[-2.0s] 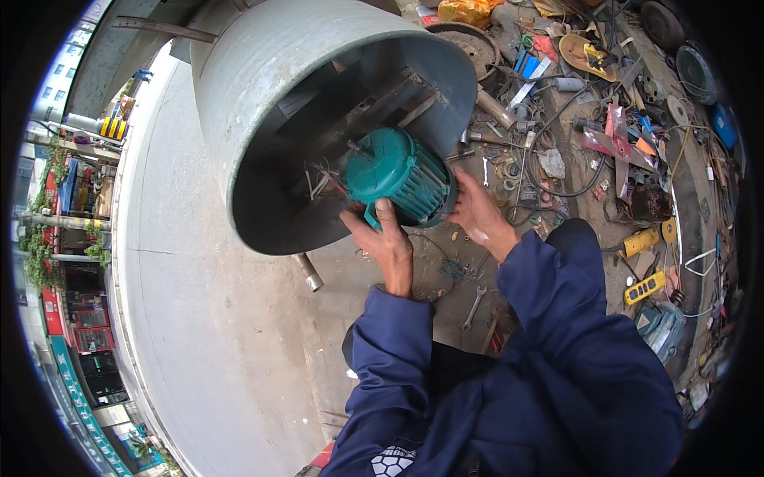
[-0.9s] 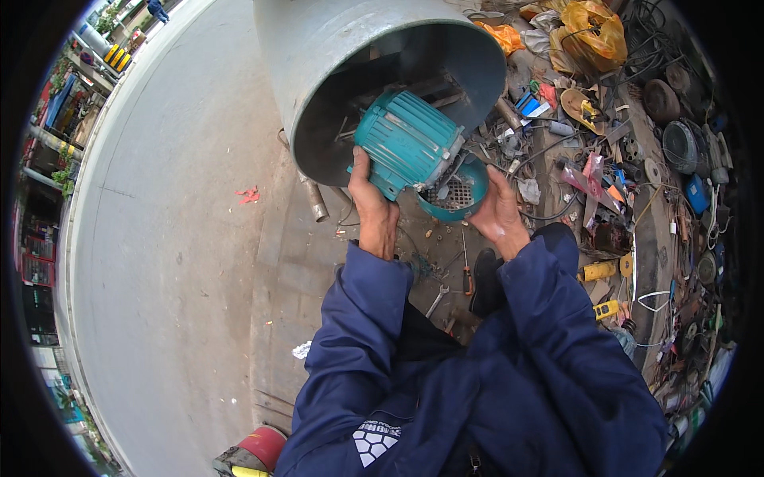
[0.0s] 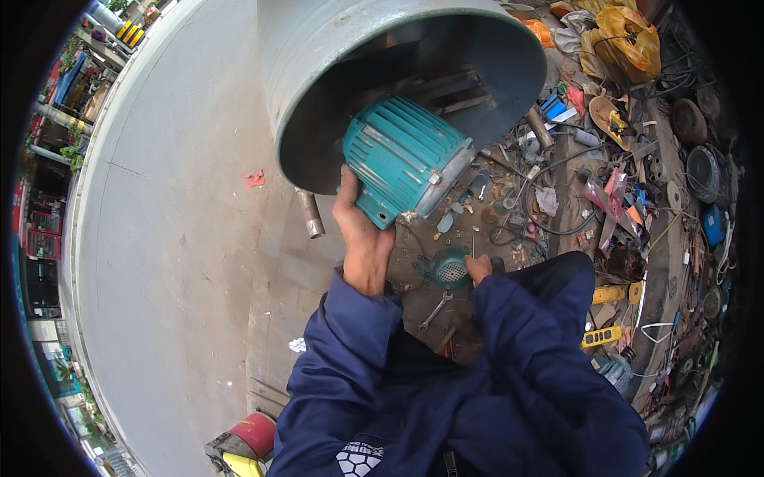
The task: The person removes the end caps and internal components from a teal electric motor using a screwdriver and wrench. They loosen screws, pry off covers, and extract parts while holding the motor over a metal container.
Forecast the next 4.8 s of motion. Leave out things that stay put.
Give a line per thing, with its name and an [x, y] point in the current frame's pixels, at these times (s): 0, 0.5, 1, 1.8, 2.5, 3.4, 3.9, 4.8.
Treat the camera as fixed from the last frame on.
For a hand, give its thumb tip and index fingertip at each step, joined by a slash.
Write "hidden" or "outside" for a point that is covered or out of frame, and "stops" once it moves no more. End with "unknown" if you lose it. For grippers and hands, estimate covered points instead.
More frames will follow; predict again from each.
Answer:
teal electric motor: [406, 157] [413, 150] [412, 151] [413, 152] [408, 152] [425, 141] [425, 143] [406, 155]
teal fan cover with mesh: [451, 270] [450, 285] stops
left hand: [343, 165]/[366, 149] [351, 163]/[375, 146] [349, 164]/[372, 147] [349, 166]/[375, 149] [346, 167]/[373, 149] [376, 154]/[393, 146] [375, 154]/[392, 149] [345, 166]/[375, 147]
right hand: [465, 255]/[475, 255] [455, 207]/[486, 168] [477, 181]/[466, 202] [476, 180]/[476, 174] [476, 186]/[475, 190] [447, 190]/[464, 183] [481, 202]/[487, 206] [474, 190]/[474, 155]

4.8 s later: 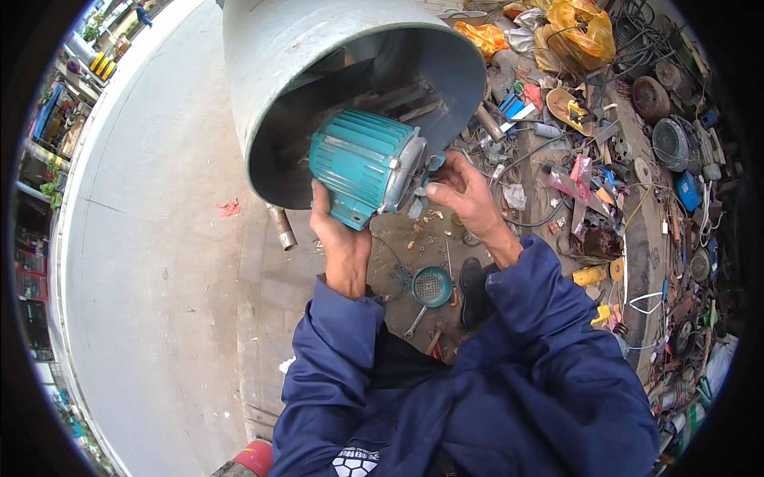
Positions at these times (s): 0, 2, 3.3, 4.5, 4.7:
teal electric motor: [366, 165] [401, 170] [430, 215] [361, 161] [364, 150]
left hand: [312, 180]/[338, 161] [339, 176]/[363, 161] [369, 223]/[395, 208] [345, 203]/[372, 153] [333, 210]/[362, 153]
right hand: [431, 187]/[429, 156] [442, 218]/[451, 199] [459, 191]/[432, 178] [326, 151]/[342, 119] [395, 182]/[400, 151]

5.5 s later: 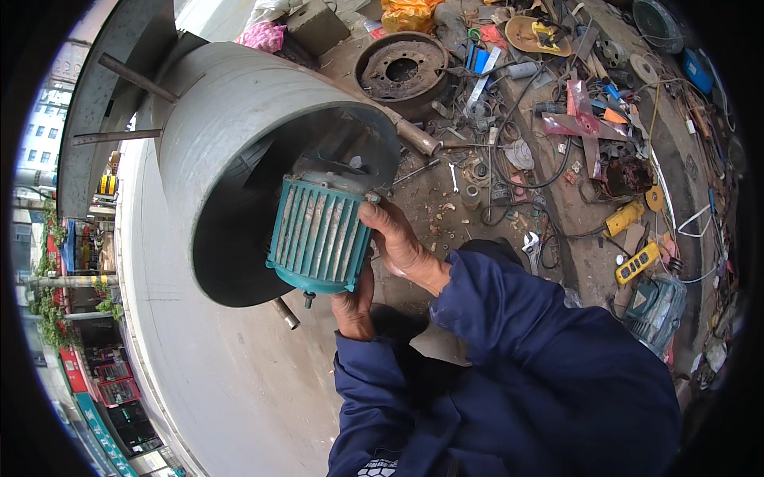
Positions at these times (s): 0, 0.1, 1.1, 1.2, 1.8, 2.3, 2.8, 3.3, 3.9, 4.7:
teal electric motor: [321, 233] [325, 224] [324, 253] [324, 254] [333, 271] [332, 270] [328, 261] [329, 264] [315, 277] [333, 251]
large adjustable wrench: [532, 253] [532, 253] [532, 253] [532, 253] [532, 253] [532, 253] [532, 253] [534, 259] [532, 258] [496, 262]
left hand: [335, 289]/[330, 228] [346, 288]/[334, 235] [266, 281]/[278, 252] [264, 284]/[279, 251] [283, 313]/[291, 268] [285, 297]/[292, 261] [292, 273]/[302, 241] [292, 289]/[298, 256] [272, 296]/[274, 269] [318, 256]/[302, 233]
right hand: [366, 206]/[339, 189] [372, 196]/[341, 190] [336, 253]/[351, 192] [334, 260]/[349, 196] [330, 283]/[346, 214] [327, 285]/[344, 206] [526, 221]/[527, 226] [535, 278]/[541, 274] [533, 278]/[541, 272] [548, 266]/[539, 252]

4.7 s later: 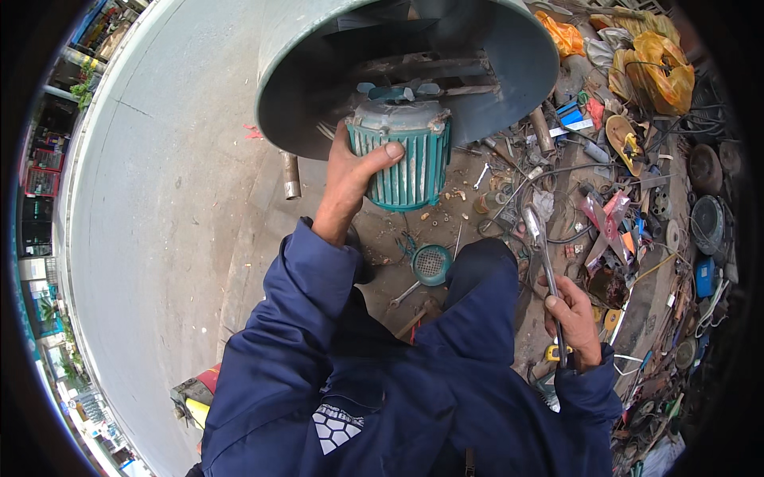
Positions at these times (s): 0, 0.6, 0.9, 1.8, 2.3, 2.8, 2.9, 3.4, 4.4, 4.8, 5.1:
teal electric motor: [402, 153] [419, 153] [417, 160] [411, 159] [414, 166] [414, 164] [409, 160] [406, 167] [392, 154] [404, 167] [410, 169]
large adjustable wrench: [547, 268] [439, 253] [402, 255] [413, 249] [453, 223] [476, 190] [443, 232] [480, 216] [552, 244] [555, 283] [529, 293]
left hand: [399, 146]/[374, 114] [433, 161]/[384, 106] [429, 167]/[384, 112] [419, 162]/[382, 112] [422, 167]/[381, 119] [417, 158]/[390, 113] [416, 159]/[385, 112] [415, 169]/[380, 117] [400, 175]/[362, 112] [411, 217]/[367, 125] [416, 223]/[371, 131]
right hand: [546, 300]/[540, 285] [514, 212]/[516, 209] [487, 194]/[491, 200] [450, 184]/[462, 180] [477, 199]/[477, 182] [474, 178]/[477, 167] [457, 189]/[462, 174] [457, 190]/[459, 177] [550, 277]/[539, 243] [544, 289]/[543, 280] [515, 300]/[525, 302]

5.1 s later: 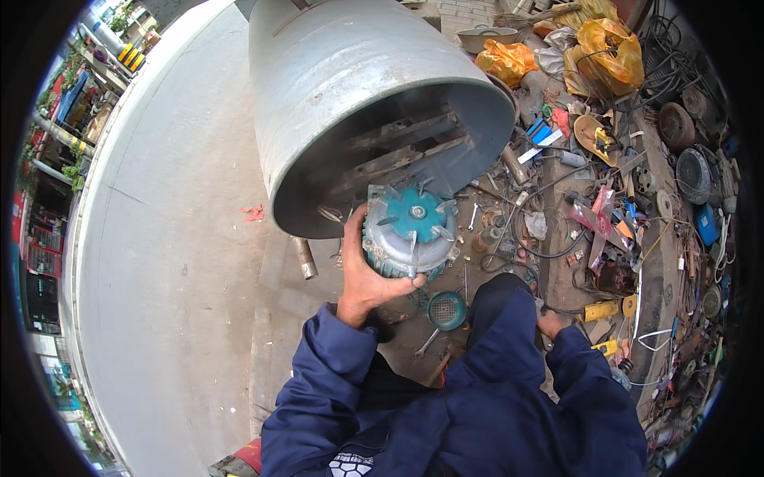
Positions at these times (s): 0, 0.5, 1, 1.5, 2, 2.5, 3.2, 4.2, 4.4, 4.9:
teal electric motor: [408, 233] [382, 233] [360, 225] [368, 216] [377, 224] [396, 260] hidden [386, 232] [388, 227] [405, 223]
large adjustable wrench: [543, 310] [509, 335] [505, 329] [511, 316] hidden hidden hidden hidden hidden hidden
left hand: [424, 278]/[368, 206] [355, 254]/[337, 211] [326, 227]/[328, 202] [338, 215]/[332, 195] [339, 230]/[336, 204] [359, 209]/[351, 198] unknown
right hand: [532, 320]/[542, 320] [505, 353]/[515, 349] [503, 345]/[509, 344] [520, 319]/[525, 318] [461, 204]/[462, 201] [423, 162]/[427, 160] [409, 165]/[413, 164] [398, 209]/[403, 206] [400, 223]/[405, 219] [416, 261]/[421, 256]

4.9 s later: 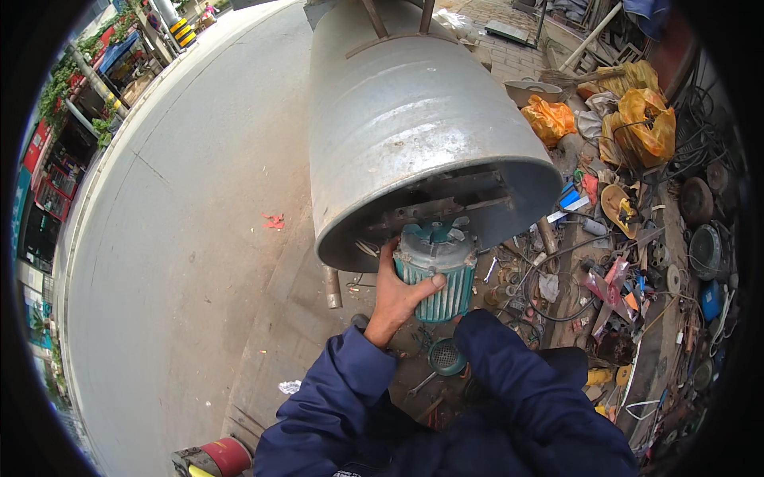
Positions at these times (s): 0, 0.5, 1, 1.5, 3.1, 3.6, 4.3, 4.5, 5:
teal electric motor: [436, 272] [450, 263] [450, 250] [449, 253] [447, 242] stops
rusty rebar pry bar: hidden [498, 338] [513, 341] [509, 346] [536, 309] [513, 333] [499, 329] [492, 332] [496, 338]
left hand: [442, 279]/[404, 237] [465, 259]/[416, 231] [482, 253]/[427, 228] [478, 244]/[422, 229] [466, 266]/[410, 228] [466, 265]/[411, 228] [464, 269]/[412, 230] stops
right hand: [428, 303]/[434, 299] [487, 317]/[491, 322] [506, 331]/[508, 334] [506, 331]/[507, 335] [532, 341]/[525, 338] [518, 355]/[517, 359] [500, 344]/[503, 353] [489, 346]/[493, 352] [493, 351]/[498, 356]

